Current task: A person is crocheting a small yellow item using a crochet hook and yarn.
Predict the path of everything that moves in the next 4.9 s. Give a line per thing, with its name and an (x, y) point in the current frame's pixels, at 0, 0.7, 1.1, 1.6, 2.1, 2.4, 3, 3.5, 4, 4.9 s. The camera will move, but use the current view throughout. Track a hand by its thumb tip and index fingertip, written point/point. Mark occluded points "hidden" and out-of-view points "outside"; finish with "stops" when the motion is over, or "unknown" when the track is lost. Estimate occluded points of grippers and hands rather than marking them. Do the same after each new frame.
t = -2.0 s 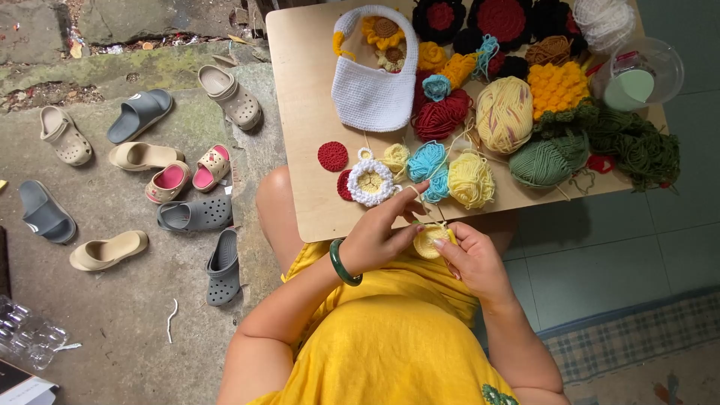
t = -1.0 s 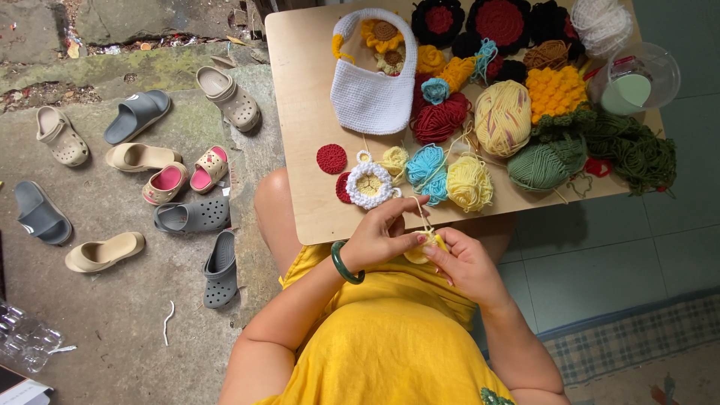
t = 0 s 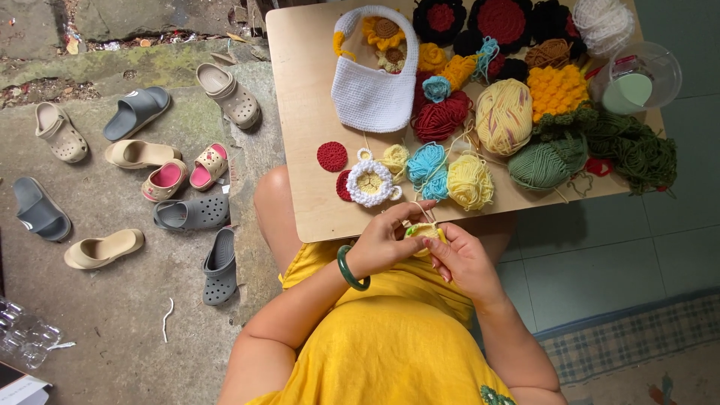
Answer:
small yellow crochet piece: (423, 237) (415, 243) (414, 245) (412, 246) (412, 245) (413, 242) (418, 231) (417, 234) (418, 235) (410, 230)
yellow-handled crochet hook: (441, 235) (441, 252) (438, 244) hidden hidden hidden (434, 237) (438, 239) stops
left hand: (430, 241)/(432, 200) (421, 237)/(424, 198) (417, 232)/(423, 200) (412, 234)/(420, 208) (410, 229)/(418, 201) (408, 228)/(418, 196) (415, 222)/(417, 189) (414, 224)/(412, 181) (416, 227)/(427, 189) (415, 232)/(428, 193)
right hand: (430, 239)/(425, 238) (442, 243)/(433, 223) (444, 247)/(435, 225) (454, 256)/(423, 229) (443, 249)/(422, 230) (447, 252)/(424, 230) (438, 240)/(428, 215) (432, 238)/(425, 216) (447, 243)/(433, 219) (441, 242)/(431, 225)

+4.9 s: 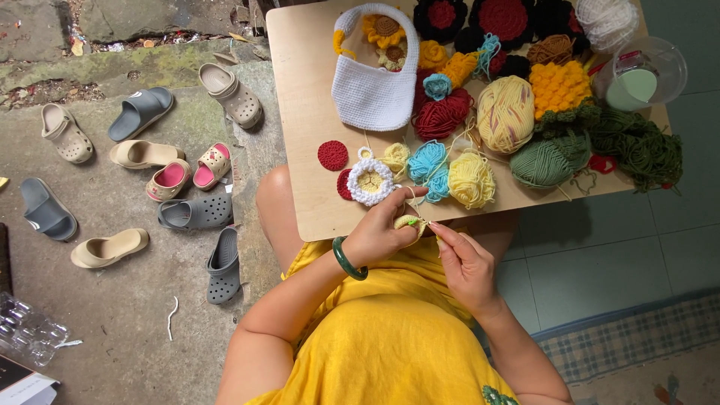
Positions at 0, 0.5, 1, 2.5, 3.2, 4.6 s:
yellow-handled crochet hook: (439, 237) (447, 255) (447, 252) hidden hidden (438, 233)
left hand: (415, 231)/(428, 192) (406, 233)/(430, 205) (425, 236)/(431, 200) (414, 225)/(419, 192) (410, 221)/(403, 163) (408, 225)/(428, 187)
right hand: (440, 241)/(431, 224) (453, 256)/(437, 242) (449, 242)/(437, 220) (450, 248)/(425, 222) (440, 234)/(426, 216) (448, 248)/(437, 233)

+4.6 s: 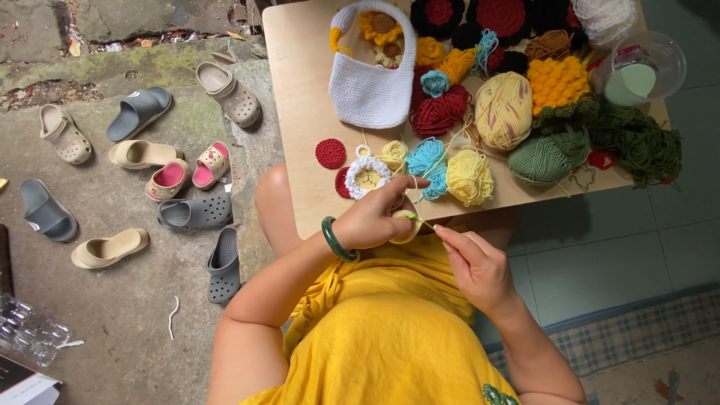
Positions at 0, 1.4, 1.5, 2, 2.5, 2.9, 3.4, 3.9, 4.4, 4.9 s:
small yellow crochet piece: (405, 226) (424, 237) (426, 237) (428, 238) (428, 240) (430, 240) (431, 241) (427, 241) (414, 245) (416, 241)
yellow-handled crochet hook: (436, 231) (450, 242) (446, 236) (446, 229) (445, 231) (448, 231) (451, 233) (445, 232) (436, 243) (442, 240)
left hand: (406, 223)/(426, 185) (420, 225)/(420, 182) (421, 226)/(422, 186) (419, 223)/(412, 184) (420, 229)/(410, 181) (422, 232)/(408, 182) (424, 235)/(411, 182) (428, 237)/(409, 175) (413, 233)/(394, 163) (412, 230)/(389, 161)
right hand: (446, 245)/(435, 230) (453, 237)/(444, 218) (445, 242)/(439, 220) (435, 231)/(433, 226) (440, 236)/(440, 230) (440, 234)/(440, 227) (441, 237)/(442, 228) (437, 238)/(439, 226) (440, 250)/(430, 223) (448, 245)/(436, 220)

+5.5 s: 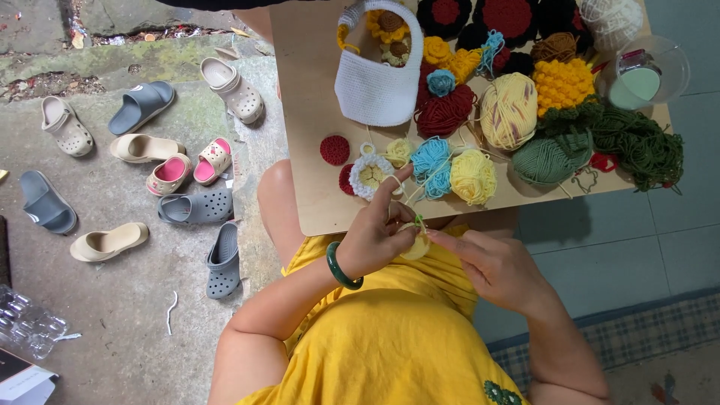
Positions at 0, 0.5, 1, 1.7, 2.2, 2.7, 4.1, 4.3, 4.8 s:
small yellow crochet piece: (415, 243) (412, 230) (411, 224) (406, 219) (436, 234) (417, 250) (426, 230) stops
yellow-handled crochet hook: hidden hidden hidden (425, 225) hidden hidden (437, 237) stops
green stitch marker: (419, 219) (410, 208) (409, 210) (403, 198) (430, 212) (417, 247) (429, 226) (427, 226) (428, 233)
left hand: (413, 231)/(409, 167) (406, 219)/(390, 164) (406, 213)/(386, 166) (405, 208)/(363, 153) (383, 227)/(374, 212) (400, 270)/(379, 260) (427, 235)/(424, 198) (428, 237)/(420, 193) (424, 246)/(417, 190)
right hand: (463, 248)/(431, 231) (450, 243)/(423, 217) (436, 235)/(421, 211) (428, 229)/(422, 204) (440, 241)/(423, 212) (446, 259)/(423, 239) (439, 244)/(437, 213) (437, 244)/(437, 215) (437, 244)/(436, 221)

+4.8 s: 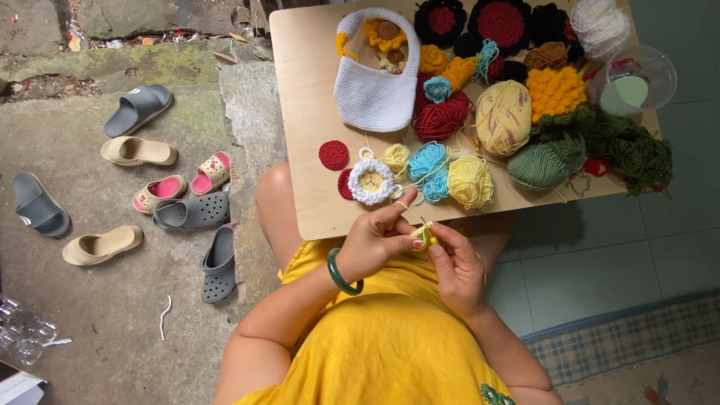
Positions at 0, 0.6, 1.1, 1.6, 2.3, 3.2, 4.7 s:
small yellow crochet piece: (422, 236) (410, 233) (405, 243) (406, 245) (427, 230) (412, 230) (422, 234)
yellow-handled crochet hook: (433, 240) hidden hidden (444, 251) (441, 243) hidden (440, 233)
green stitch marker: (426, 235) (412, 230) (420, 233) (419, 231) (436, 217) (431, 220) (440, 233)
left hand: (422, 247)/(415, 192) (413, 228)/(417, 182) (405, 231)/(428, 200) (414, 237)/(430, 201) (427, 222)/(430, 190) (428, 227)/(425, 165) (429, 233)/(434, 189)
right hand: (435, 246)/(434, 223) (443, 250)/(425, 230) (452, 257)/(425, 233) (449, 255)/(433, 228) (445, 241)/(436, 204) (449, 246)/(438, 226) (438, 243)/(444, 215)

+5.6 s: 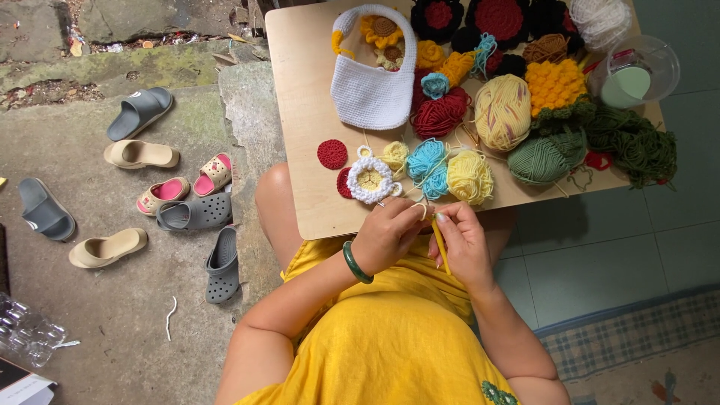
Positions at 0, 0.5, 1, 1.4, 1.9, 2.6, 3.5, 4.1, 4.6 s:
small yellow crochet piece: (425, 226) (421, 226) (420, 225) (418, 226) (419, 228) (413, 219) (413, 211) (420, 210) (412, 231)
yellow-handled crochet hook: (441, 245) (440, 253) (437, 255) (435, 253) (436, 244) (447, 246) (427, 221) (441, 209) (431, 223)
green stitch marker: (434, 224) (430, 221) (429, 222) (428, 220) (427, 225) (428, 210) hidden hidden hidden
left hand: (423, 220)/(427, 215) (420, 219)/(421, 220) (419, 220)/(418, 222) (421, 221)/(421, 214) (416, 223)/(416, 223) (418, 213)/(418, 200) (412, 209)/(410, 213) (349, 201)/(342, 203) (355, 194)/(343, 196)
right hand: (443, 215)/(436, 213) (439, 218)/(427, 217) (438, 218)/(427, 217) (437, 217)/(428, 217) (433, 220)/(427, 229) (434, 229)/(427, 205) (415, 220)/(419, 202) (430, 212)/(428, 208) (422, 227)/(417, 224)

